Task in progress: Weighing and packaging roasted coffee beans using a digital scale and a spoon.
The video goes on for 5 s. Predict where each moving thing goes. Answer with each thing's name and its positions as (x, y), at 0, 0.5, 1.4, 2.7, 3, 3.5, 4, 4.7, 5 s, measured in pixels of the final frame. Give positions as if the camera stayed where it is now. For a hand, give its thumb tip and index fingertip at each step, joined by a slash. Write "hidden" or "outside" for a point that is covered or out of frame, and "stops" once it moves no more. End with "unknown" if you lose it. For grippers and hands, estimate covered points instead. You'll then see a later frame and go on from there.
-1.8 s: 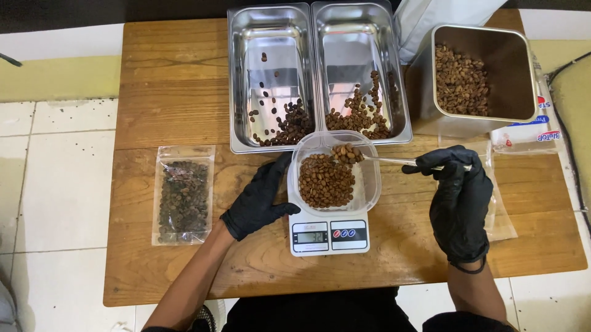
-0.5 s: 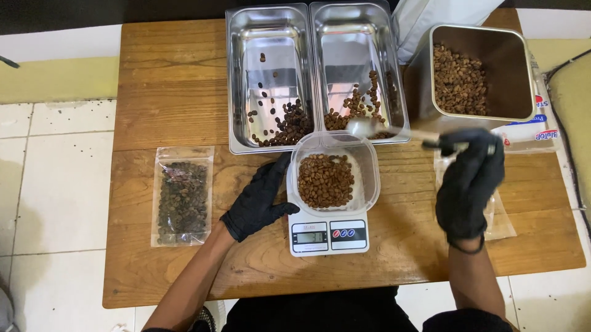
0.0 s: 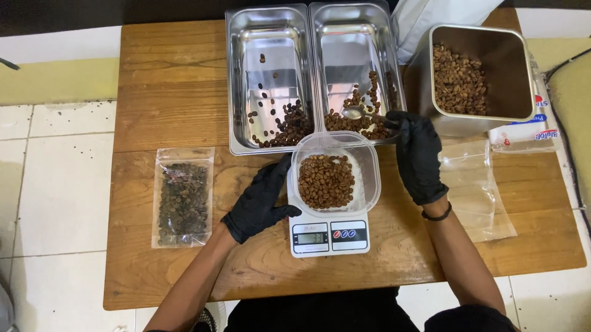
long metal spoon: (380, 119) (377, 126) (409, 129) (407, 124) (398, 144) (374, 113) (374, 130) (409, 124) (409, 131)
right hand: (398, 112)/(393, 115) (410, 110)/(400, 115) (467, 136)/(441, 135) (459, 123)/(438, 123) (452, 143)/(417, 148) (402, 112)/(395, 115) (401, 121)/(387, 120) (459, 126)/(436, 126) (467, 142)/(438, 143)

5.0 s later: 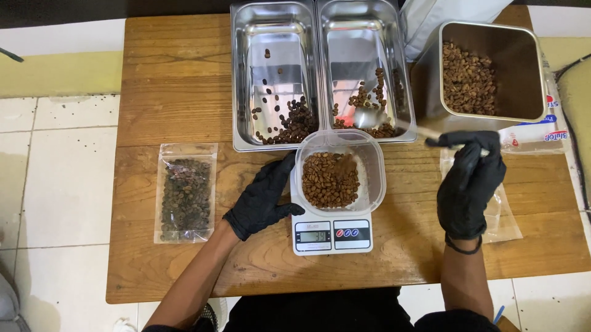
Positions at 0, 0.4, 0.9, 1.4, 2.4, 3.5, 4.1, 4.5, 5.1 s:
long metal spoon: (417, 130) (398, 121) (379, 132) (408, 120) (380, 113) (413, 132) hidden hidden (423, 140)
right hand: (477, 142)/(447, 143) (422, 124)/(412, 123) (402, 115)/(396, 120) (453, 113)/(428, 113) (401, 109)/(402, 114) (471, 129)/(446, 133) (476, 172)/(452, 160) (398, 176)/(397, 173) (441, 118)/(414, 97)

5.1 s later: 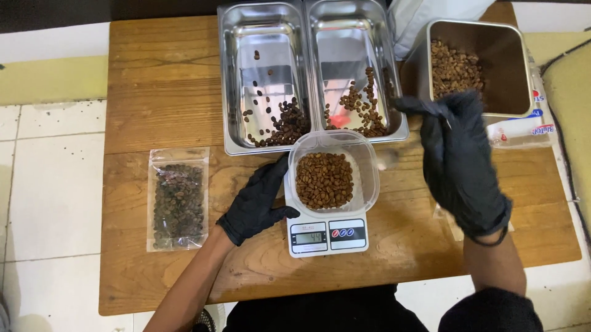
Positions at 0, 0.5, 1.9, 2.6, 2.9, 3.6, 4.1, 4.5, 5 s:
long metal spoon: (416, 138) (380, 86) (392, 118) (375, 126) (409, 119) (375, 115) (367, 127) (390, 119) (410, 108)
right hand: (433, 116)/(405, 96) (402, 109)/(395, 97) (408, 125)/(405, 122) (409, 110)/(392, 114) (454, 116)/(432, 118) (400, 114)/(394, 114) (398, 113)/(389, 115) (430, 108)/(413, 112) (450, 120)/(434, 112)

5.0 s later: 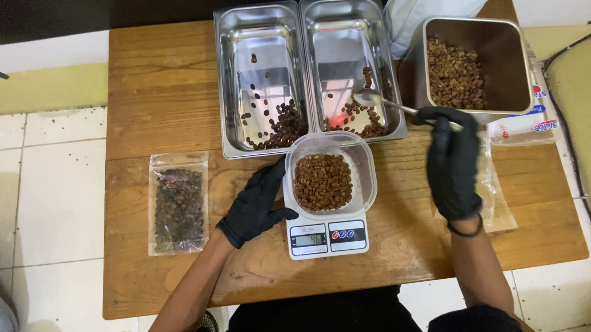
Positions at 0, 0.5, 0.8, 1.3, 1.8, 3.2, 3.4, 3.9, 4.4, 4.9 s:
long metal spoon: (404, 109) (368, 93) (367, 122) (367, 129) (381, 123) hidden hidden (457, 145) (385, 120) (373, 130)
right hand: (444, 120)/(429, 112) (382, 91)/(371, 84) (384, 114)/(378, 109) (383, 110)/(374, 107) (409, 103)/(395, 104) (383, 154)/(381, 145) (396, 158)/(396, 145) (498, 91)/(471, 104) (396, 111)/(399, 110) (390, 116)/(378, 120)

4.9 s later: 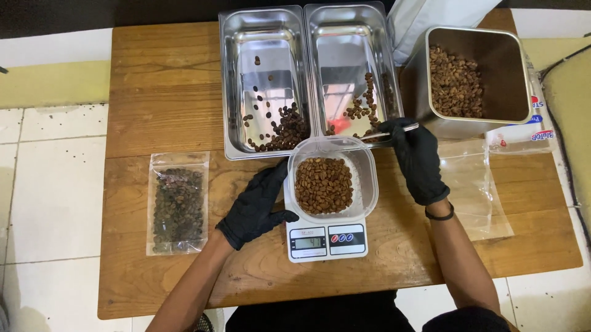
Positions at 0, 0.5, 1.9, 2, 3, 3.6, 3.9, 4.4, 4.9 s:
long metal spoon: (377, 136) (408, 137) (375, 136) (376, 135) (388, 97) (368, 137) (375, 137) (413, 132) (373, 114)
right hand: (394, 122)/(382, 125) (441, 129)/(422, 131) (386, 124)/(379, 124) (395, 124)/(385, 123) (401, 109)/(400, 100) (383, 128)/(383, 126) (387, 124)/(385, 123) (448, 127)/(435, 126) (392, 110)/(389, 107)

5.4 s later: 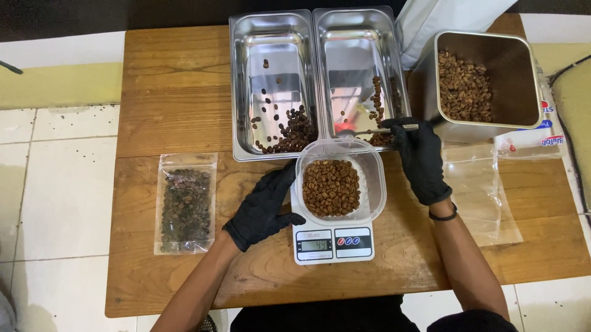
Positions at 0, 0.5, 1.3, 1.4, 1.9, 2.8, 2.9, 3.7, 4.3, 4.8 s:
long metal spoon: (377, 131) (397, 127) (378, 119) (376, 125) (386, 134) (378, 126) (374, 126) (396, 126) (379, 137) (412, 125)
left hand: (310, 215)/(295, 165) (310, 219)/(296, 165) (309, 222)/(296, 169) (309, 219)/(296, 167) (296, 213)/(297, 164) (311, 222)/(297, 167) (311, 222)/(297, 168) (311, 216)/(295, 165) (311, 215)/(298, 165) (305, 217)/(297, 167)
right hand: (390, 123)/(385, 120) (423, 115)/(416, 110) (395, 119)/(392, 113) (391, 119)/(390, 115) (401, 120)/(395, 121) (395, 122)/(391, 118) (387, 120)/(383, 117) (418, 116)/(415, 117) (391, 124)/(392, 121) (443, 118)/(433, 115)

